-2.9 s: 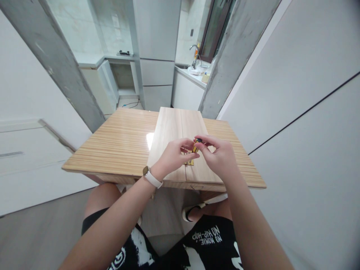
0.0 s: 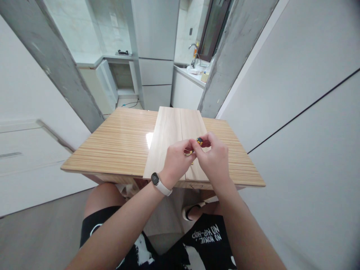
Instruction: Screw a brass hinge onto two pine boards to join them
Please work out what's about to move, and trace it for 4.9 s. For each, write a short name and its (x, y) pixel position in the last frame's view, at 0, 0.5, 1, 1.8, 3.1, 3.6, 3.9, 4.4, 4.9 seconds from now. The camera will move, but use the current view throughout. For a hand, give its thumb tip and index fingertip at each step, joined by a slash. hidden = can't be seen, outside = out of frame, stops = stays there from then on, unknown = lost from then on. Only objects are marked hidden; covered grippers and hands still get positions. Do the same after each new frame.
right hand: (194, 141)/(198, 144) (198, 142)/(191, 135) (196, 144)/(195, 142) (193, 145)/(193, 139) (195, 143)/(193, 139) (192, 143)/(191, 136) (195, 144)/(192, 138) stops

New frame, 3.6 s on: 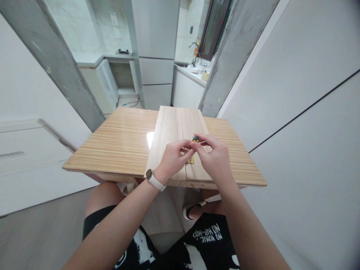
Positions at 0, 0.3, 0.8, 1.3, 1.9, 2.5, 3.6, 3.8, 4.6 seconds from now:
yellow and black screwdriver: (193, 143) (194, 144) (195, 143) (194, 146) (198, 143) (193, 147) (195, 145) (195, 145) (229, 139)
left hand: (197, 148)/(198, 147) (198, 149)/(199, 147) (198, 149)/(201, 146) (199, 149)/(197, 150) (197, 150)/(199, 150) (198, 151)/(198, 150) (198, 151)/(200, 152) (197, 150)/(202, 151) (183, 151)/(184, 146)
right hand: (193, 142)/(193, 136) (196, 143)/(194, 137) (197, 142)/(195, 138) (196, 144)/(195, 140) (197, 142)/(199, 142) (197, 143)/(194, 136) (198, 143)/(198, 140) (197, 142)/(198, 140) (240, 139)/(245, 135)

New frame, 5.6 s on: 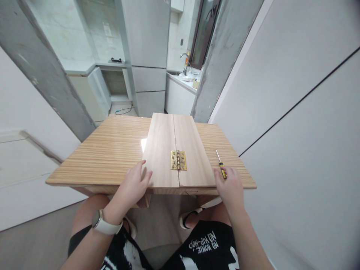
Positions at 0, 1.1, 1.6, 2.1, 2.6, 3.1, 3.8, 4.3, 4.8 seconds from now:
two pine boards joined by a brass hinge: (176, 147) (173, 148) (176, 143) (178, 130) (184, 119) (188, 106) (186, 120) (182, 125) (182, 125)
left hand: (150, 170)/(146, 161) (152, 160)/(146, 159) (150, 162)/(146, 155) (151, 157)/(146, 148) (160, 156)/(156, 152) (159, 152)/(154, 146) (143, 151)/(141, 141) (142, 154)/(141, 144) (146, 156)/(143, 147)

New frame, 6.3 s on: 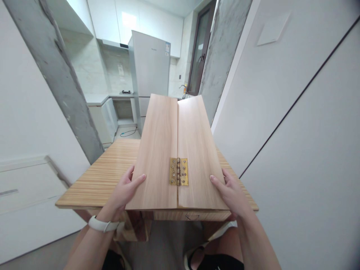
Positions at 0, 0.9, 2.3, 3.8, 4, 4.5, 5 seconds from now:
two pine boards joined by a brass hinge: (178, 151) (177, 162) (177, 169) (176, 169) (176, 169) (189, 170) (205, 169)
left hand: (147, 173)/(145, 165) (152, 179)/(151, 175) (149, 179)/(150, 181) (152, 209)/(149, 183) (150, 211)/(149, 188) (170, 213)/(167, 189) (193, 212)/(189, 192)
right hand: (211, 175)/(209, 168) (204, 183)/(202, 181) (204, 184)/(206, 188) (192, 188)/(195, 187) (206, 202)/(208, 195) (225, 206)/(224, 199) (247, 206)/(245, 198)

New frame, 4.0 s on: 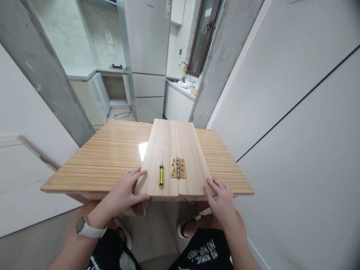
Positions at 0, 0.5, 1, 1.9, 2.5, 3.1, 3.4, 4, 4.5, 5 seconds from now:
two pine boards joined by a brass hinge: (176, 154) (190, 155) (206, 155) (210, 154) (215, 157) (212, 156) stops
left hand: (149, 195)/(147, 172) (169, 197)/(166, 174) (192, 196)/(188, 177) (201, 196)/(195, 177) (179, 184)/(178, 189) (189, 181)/(187, 172) (199, 187)/(197, 177) (194, 177)/(191, 170) (194, 175)/(191, 168) (192, 175)/(189, 167)
right hand: (205, 186)/(207, 180) (223, 190)/(223, 183) (244, 190)/(242, 183) (249, 188)/(247, 181) (251, 207)/(248, 213) (240, 170)/(242, 169) (239, 171)/(241, 168) (237, 170)/(238, 167) stops

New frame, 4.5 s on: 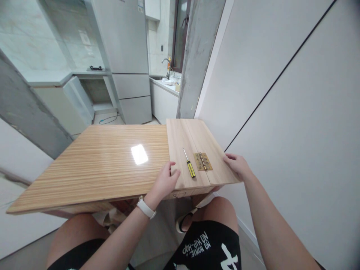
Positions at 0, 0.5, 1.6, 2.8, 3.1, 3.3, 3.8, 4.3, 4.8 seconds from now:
yellow and black screwdriver: (190, 165) (190, 165) (190, 165) (121, 164) (154, 149) (162, 139) (145, 144) (147, 147) (151, 157)
two pine boards joined by a brass hinge: (197, 149) (197, 149) (160, 154) (147, 152) stops
left hand: (180, 171)/(177, 164) (178, 171)/(175, 164) (131, 175)/(130, 169) (112, 173)/(115, 167) (122, 166)/(125, 161) (136, 159)/(139, 156) (147, 153)/(151, 153) (152, 159)/(155, 158) (157, 167)/(159, 169)
right hand: (224, 158)/(224, 156) (224, 158)/(224, 157) (190, 161)/(190, 161) (131, 173)/(130, 173) (167, 144)/(167, 143) (170, 135)/(173, 131) (150, 140)/(149, 137) (153, 141)/(154, 135) (156, 152)/(156, 146)

